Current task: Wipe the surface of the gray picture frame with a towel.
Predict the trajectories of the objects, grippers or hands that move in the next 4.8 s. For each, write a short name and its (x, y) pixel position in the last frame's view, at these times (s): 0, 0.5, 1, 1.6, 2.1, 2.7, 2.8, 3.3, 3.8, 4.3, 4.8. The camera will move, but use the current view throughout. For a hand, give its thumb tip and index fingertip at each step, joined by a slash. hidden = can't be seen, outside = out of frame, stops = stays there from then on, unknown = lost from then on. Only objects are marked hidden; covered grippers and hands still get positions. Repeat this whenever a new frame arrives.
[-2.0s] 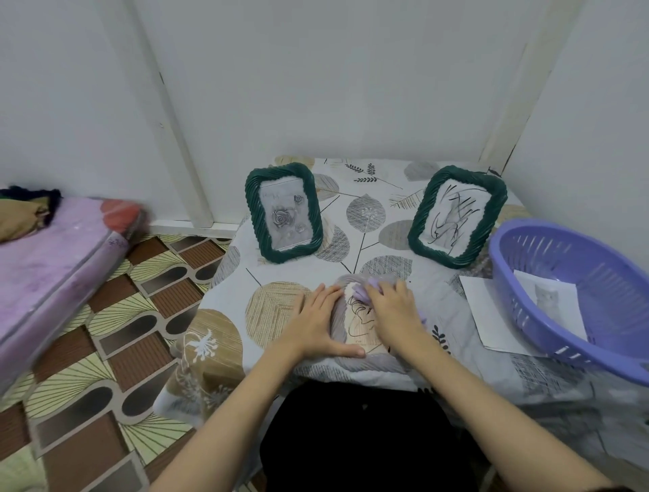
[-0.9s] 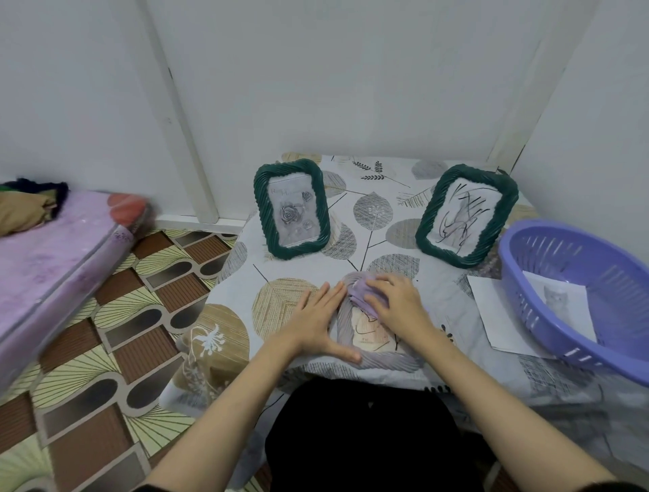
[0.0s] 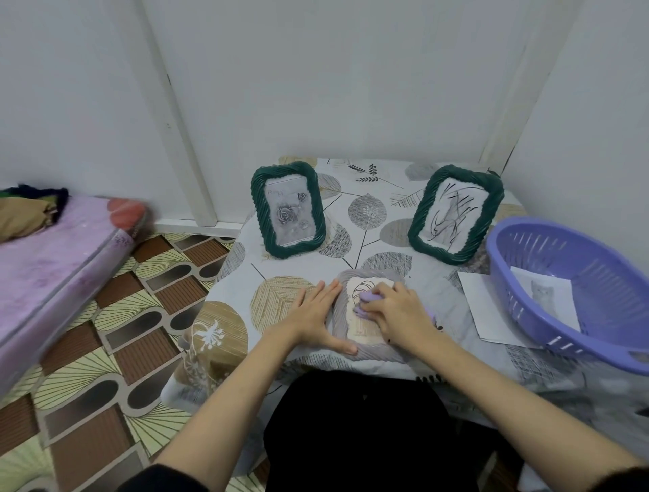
purple towel: (371, 298) (361, 301) (374, 323) (395, 313) (394, 324) (386, 302) (377, 295) (364, 288) (361, 281) (361, 279) (368, 298)
right hand: (364, 319)/(365, 318) (353, 317)/(350, 315) (376, 345)/(367, 349) (400, 325)/(396, 329) (397, 340)/(388, 344) (390, 313)/(388, 306) (382, 302)/(377, 292) (367, 288)/(363, 274) (355, 294)/(352, 291) (353, 289)/(351, 292) (361, 322)/(358, 320)

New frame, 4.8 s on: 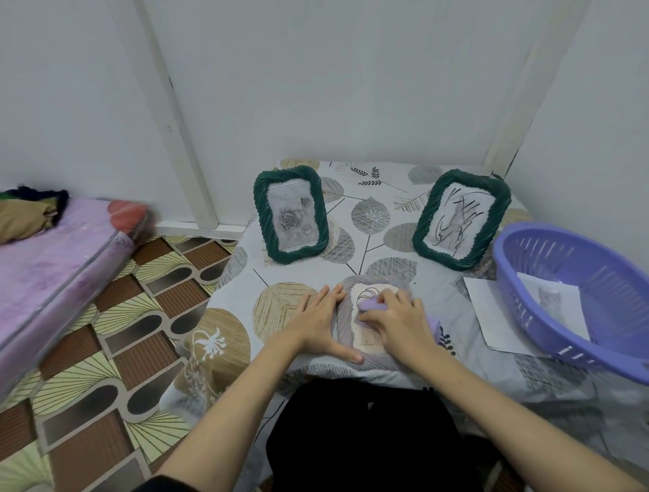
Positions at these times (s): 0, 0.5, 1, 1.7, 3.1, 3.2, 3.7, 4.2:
purple towel: (372, 305) (374, 329) (395, 319) (395, 323) (380, 300) (371, 290) (282, 307) (270, 310)
gray picture frame: (369, 324) (375, 320) (377, 323) (378, 323) (393, 350) (393, 350) (393, 350) (396, 340)
left hand: (361, 359)/(344, 288) (361, 360)/(344, 288) (362, 360)/(344, 287) (362, 360)/(346, 288) (364, 287)/(346, 285) (356, 271)/(366, 295) (280, 298)/(272, 273) (336, 292)/(320, 274)
right hand: (365, 329)/(363, 327) (382, 344)/(369, 348) (402, 336)/(397, 343) (398, 330)/(395, 315) (392, 299)/(399, 286) (379, 300)/(385, 285) (416, 324)/(423, 322) (409, 324)/(413, 315)

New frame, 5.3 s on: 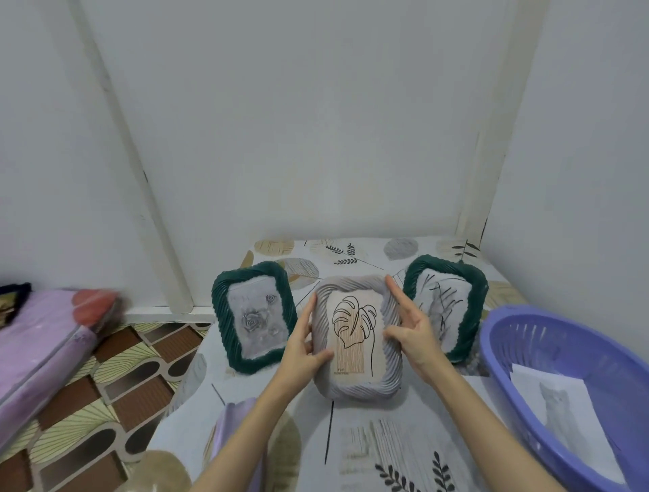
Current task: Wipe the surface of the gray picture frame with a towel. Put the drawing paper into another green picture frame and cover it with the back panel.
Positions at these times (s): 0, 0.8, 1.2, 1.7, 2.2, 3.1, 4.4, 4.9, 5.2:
gray picture frame: (357, 337) (345, 297) stops
green picture frame with line pattern: (446, 307) (446, 307) (446, 307) (440, 310) (401, 367) (384, 432) (361, 459) (362, 463) (361, 471)
brown back panel: hidden hidden hidden hidden hidden (383, 439) (360, 456) (360, 460) (359, 473)
left hand: (333, 349)/(317, 293) (327, 325)/(313, 274) (323, 328)/(311, 279) (402, 335)/(405, 308) (374, 351)/(368, 328) (327, 374)/(326, 344) (335, 415)/(322, 377) (343, 424)/(333, 400) outside/(338, 439)
right hand: (385, 335)/(389, 277) (368, 306)/(375, 258) (375, 318)/(376, 269) (470, 294)/(470, 261) (445, 340)/(441, 301) (417, 372)/(409, 349) (374, 412)/(384, 367) (376, 425)/(381, 390) outside/(386, 453)

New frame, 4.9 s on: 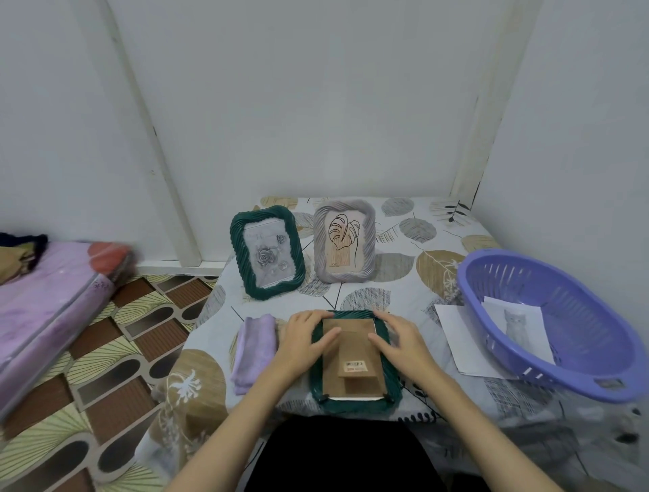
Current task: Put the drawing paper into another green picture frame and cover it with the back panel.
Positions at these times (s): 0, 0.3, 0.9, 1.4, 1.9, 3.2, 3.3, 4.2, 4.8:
green picture frame with line pattern: (355, 361) (354, 361) (351, 355) (354, 357) (353, 357) (371, 355) (387, 353) (375, 356) (377, 363)
brown back panel: (354, 358) (353, 360) (351, 353) (352, 355) (353, 354) (298, 328) (302, 340) (306, 335) (306, 351)
white paper sheet: hidden hidden hidden hidden hidden (370, 349) (386, 348) (374, 350) (377, 345)
left hand: (341, 329)/(333, 317) (351, 374)/(337, 343) (327, 404)/(322, 383) (330, 405)/(328, 389) (342, 373)/(329, 359) (296, 353)/(275, 317) (307, 355)/(287, 321) (346, 363)/(334, 333) (359, 384)/(345, 340)
right hand: (368, 333)/(373, 310) (372, 400)/(375, 351) (375, 402)/(375, 380) (379, 408)/(379, 386) (365, 379)/(372, 363) (417, 362)/(403, 344) (433, 361)/(418, 340) (402, 357)/(408, 360) (405, 363)/(406, 357)

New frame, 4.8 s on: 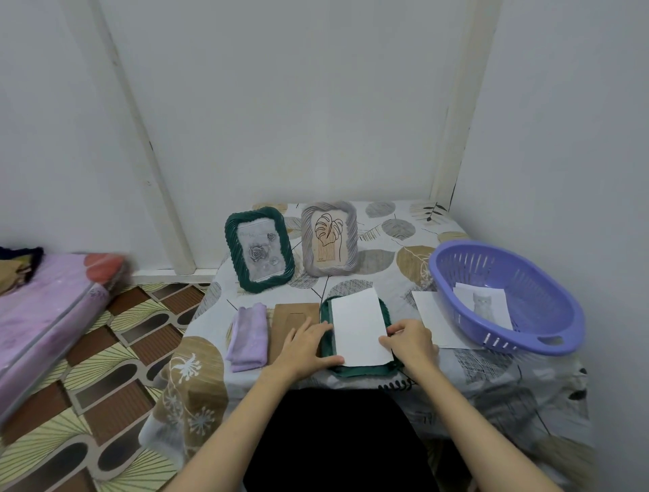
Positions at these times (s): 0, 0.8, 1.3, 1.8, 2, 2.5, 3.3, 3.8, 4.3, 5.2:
white paper sheet: (361, 328) (399, 293) (441, 312) (449, 317) (447, 318) (438, 321) stops
paper with cat drawing: (484, 305) (484, 305) (484, 305) (484, 305) (484, 305) (470, 314) (454, 284) (392, 275) (360, 317) (357, 332)
purple plastic basket: (506, 296) (506, 296) (518, 286) (522, 283) (512, 288) (501, 295) stops
left hand: (343, 358)/(331, 322) (382, 311)/(380, 282) (428, 329)/(418, 304) (442, 334)/(444, 316) (441, 334)/(427, 303) (439, 288)/(431, 270) (456, 273)/(444, 256) (381, 291)/(386, 254) (339, 326)/(336, 307) (344, 351)/(341, 328)
right hand: (383, 338)/(385, 334) (442, 306)/(440, 290) (470, 277)/(463, 266) (473, 272)/(468, 261) (456, 288)/(451, 277) (485, 295)/(495, 293) (484, 281)/(481, 285) (411, 287)/(389, 275) (380, 327)/(377, 308) (380, 346)/(373, 334)

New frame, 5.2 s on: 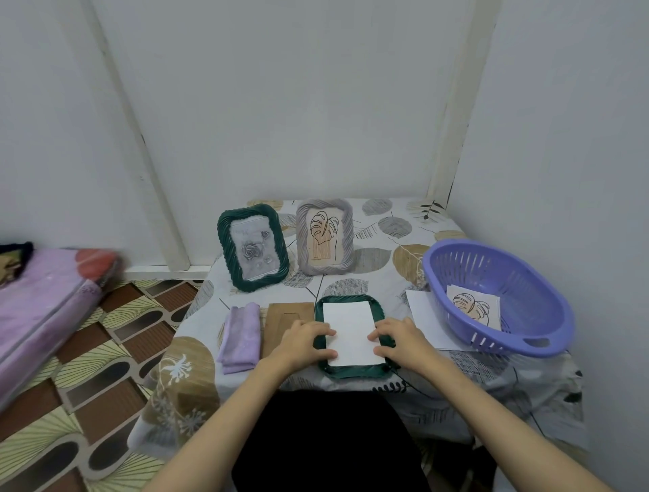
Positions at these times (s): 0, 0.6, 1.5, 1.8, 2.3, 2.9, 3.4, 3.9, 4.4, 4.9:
brown back panel: (286, 325) (286, 325) (286, 325) (286, 325) (292, 328) (296, 300) (349, 309) (352, 330) stops
left hand: (338, 352)/(335, 328) (333, 353)/(334, 328) (336, 361)/(334, 330) (336, 362)/(333, 330) (308, 330)/(271, 318) (304, 306)/(280, 295) (345, 305)/(332, 287) (333, 349)/(324, 311) stops
right hand: (375, 347)/(368, 335) (372, 350)/(367, 328) (376, 360)/(368, 338) (377, 358)/(370, 330) (386, 340)/(384, 322) (396, 341)/(391, 323) (371, 321)/(374, 296) (375, 339)/(376, 316) (373, 339)/(374, 315) (378, 350)/(379, 335)

